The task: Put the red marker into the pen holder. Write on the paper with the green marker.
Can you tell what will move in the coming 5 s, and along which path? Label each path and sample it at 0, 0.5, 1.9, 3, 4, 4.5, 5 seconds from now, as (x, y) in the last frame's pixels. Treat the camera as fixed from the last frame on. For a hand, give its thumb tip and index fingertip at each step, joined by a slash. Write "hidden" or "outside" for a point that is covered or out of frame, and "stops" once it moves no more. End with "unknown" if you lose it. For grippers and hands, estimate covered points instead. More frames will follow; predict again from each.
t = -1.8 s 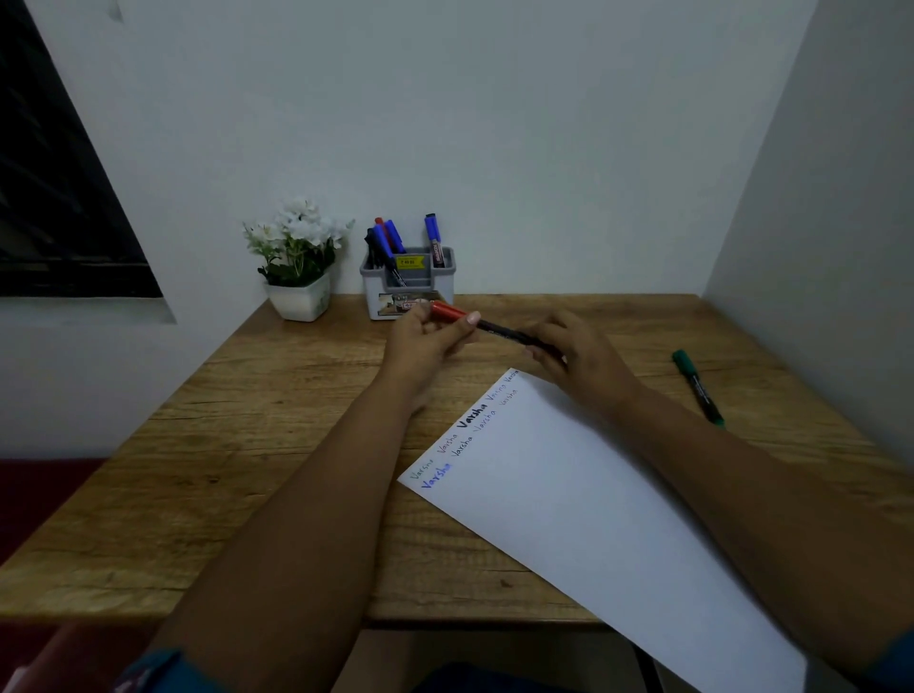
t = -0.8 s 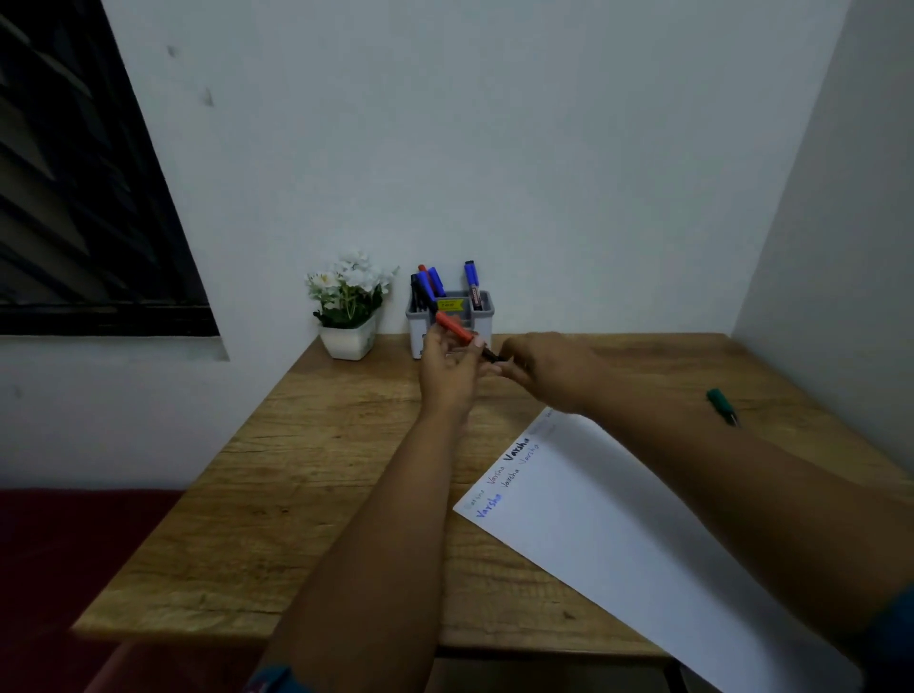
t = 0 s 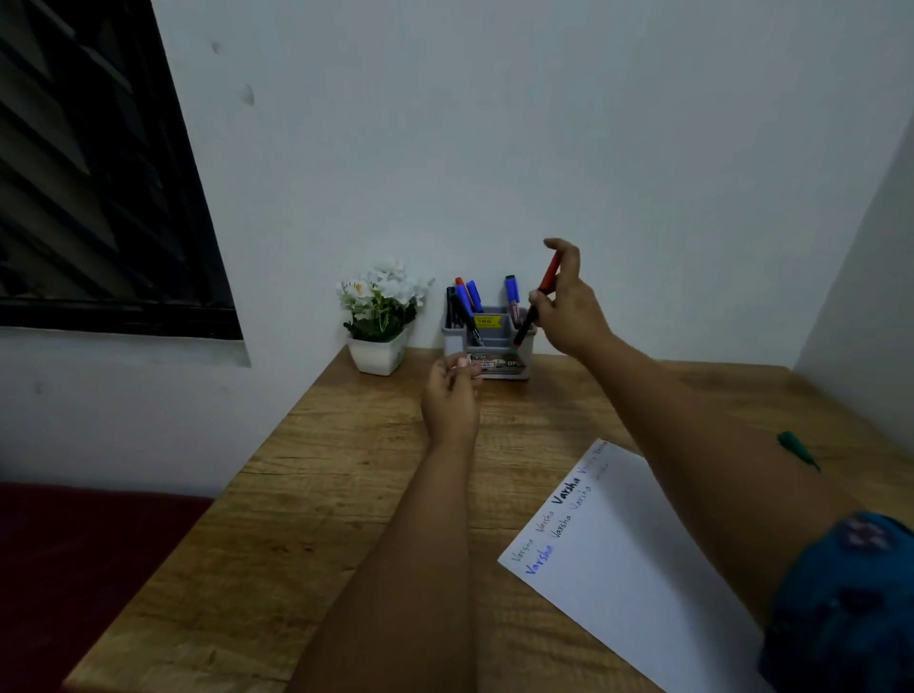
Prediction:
red marker: (537, 300) (532, 278) (488, 273) (473, 304) stops
green marker: (808, 460) (808, 460) hidden hidden (644, 416) (673, 401) (627, 394)
green marker cap: (794, 446) (794, 446) hidden hidden (628, 414) (538, 397) (561, 422)
left hand: (460, 362)/(465, 358) (471, 366)/(469, 365) (480, 364)/(479, 365) (490, 363)/(492, 372) (637, 435)/(638, 415) (576, 428)/(548, 421) (587, 459)/(573, 443)
right hand: (537, 294)/(548, 246) (539, 269)/(542, 226) (495, 230)/(489, 225) (572, 265)/(540, 248) (657, 430)/(649, 430) (672, 375)/(647, 349) (614, 434)/(622, 441)

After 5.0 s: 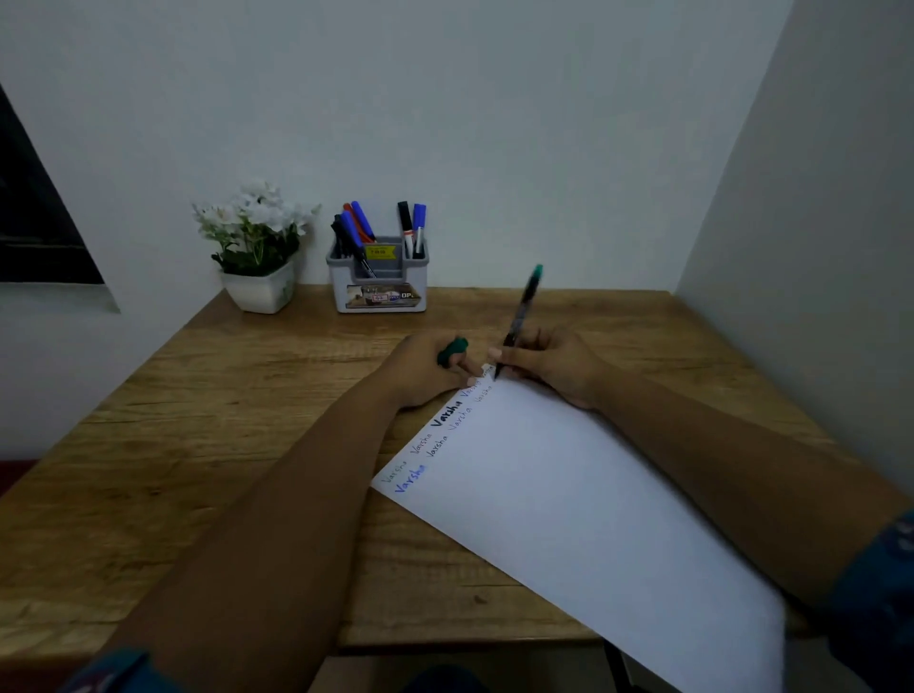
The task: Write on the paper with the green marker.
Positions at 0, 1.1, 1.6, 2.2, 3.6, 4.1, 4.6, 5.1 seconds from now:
green marker: (518, 320) (542, 329) (544, 327) (551, 322) stops
right hand: (493, 356)/(501, 362) (502, 369)/(498, 368) (506, 362)/(503, 365) (509, 355)/(506, 361) (506, 357)/(509, 358) (512, 362)/(506, 363) stops

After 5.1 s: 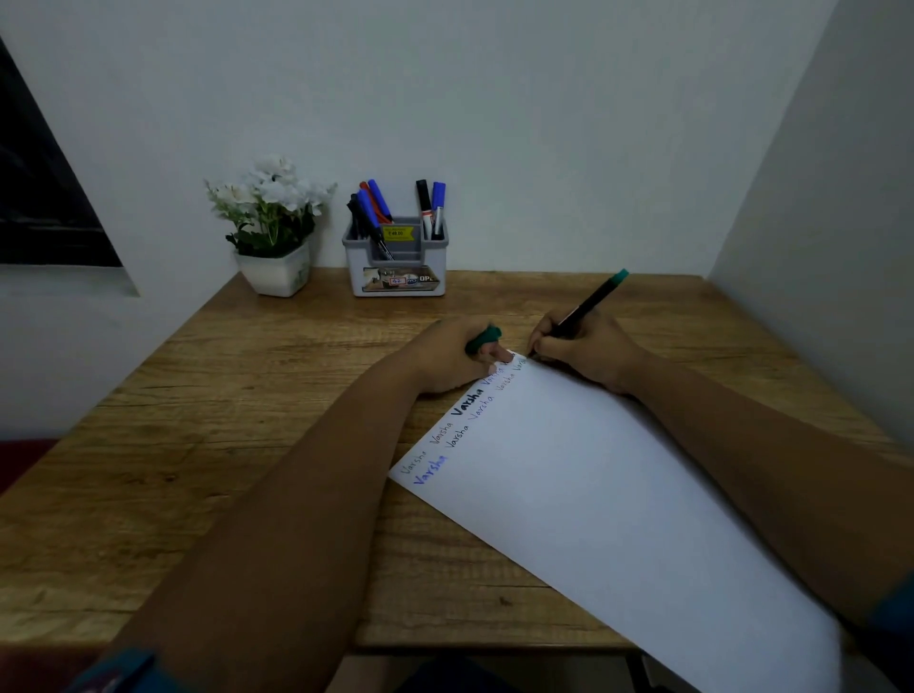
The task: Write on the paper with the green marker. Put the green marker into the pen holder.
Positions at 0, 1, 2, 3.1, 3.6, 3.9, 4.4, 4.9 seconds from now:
green marker: (580, 312) (580, 287) (551, 291) (487, 316) (439, 248) (443, 174) (431, 212) (424, 210)
green marker cap: (483, 339) hidden (485, 314) (436, 305) (435, 205) (453, 134) (427, 190) (420, 191)
left hand: (490, 363)/(488, 354) (490, 291)/(492, 296) (518, 300)/(506, 306) (475, 313)/(462, 309) (377, 253)/(369, 228) (384, 272)/(362, 250) (393, 281)/(363, 249) (412, 275)/(405, 281)
right hand: (542, 347)/(536, 352) (564, 273)/(541, 291) (551, 278)/(538, 296) (494, 313)/(493, 307) (436, 253)/(434, 164) (455, 176)/(457, 109) (449, 220)/(430, 164) (458, 257)/(471, 248)

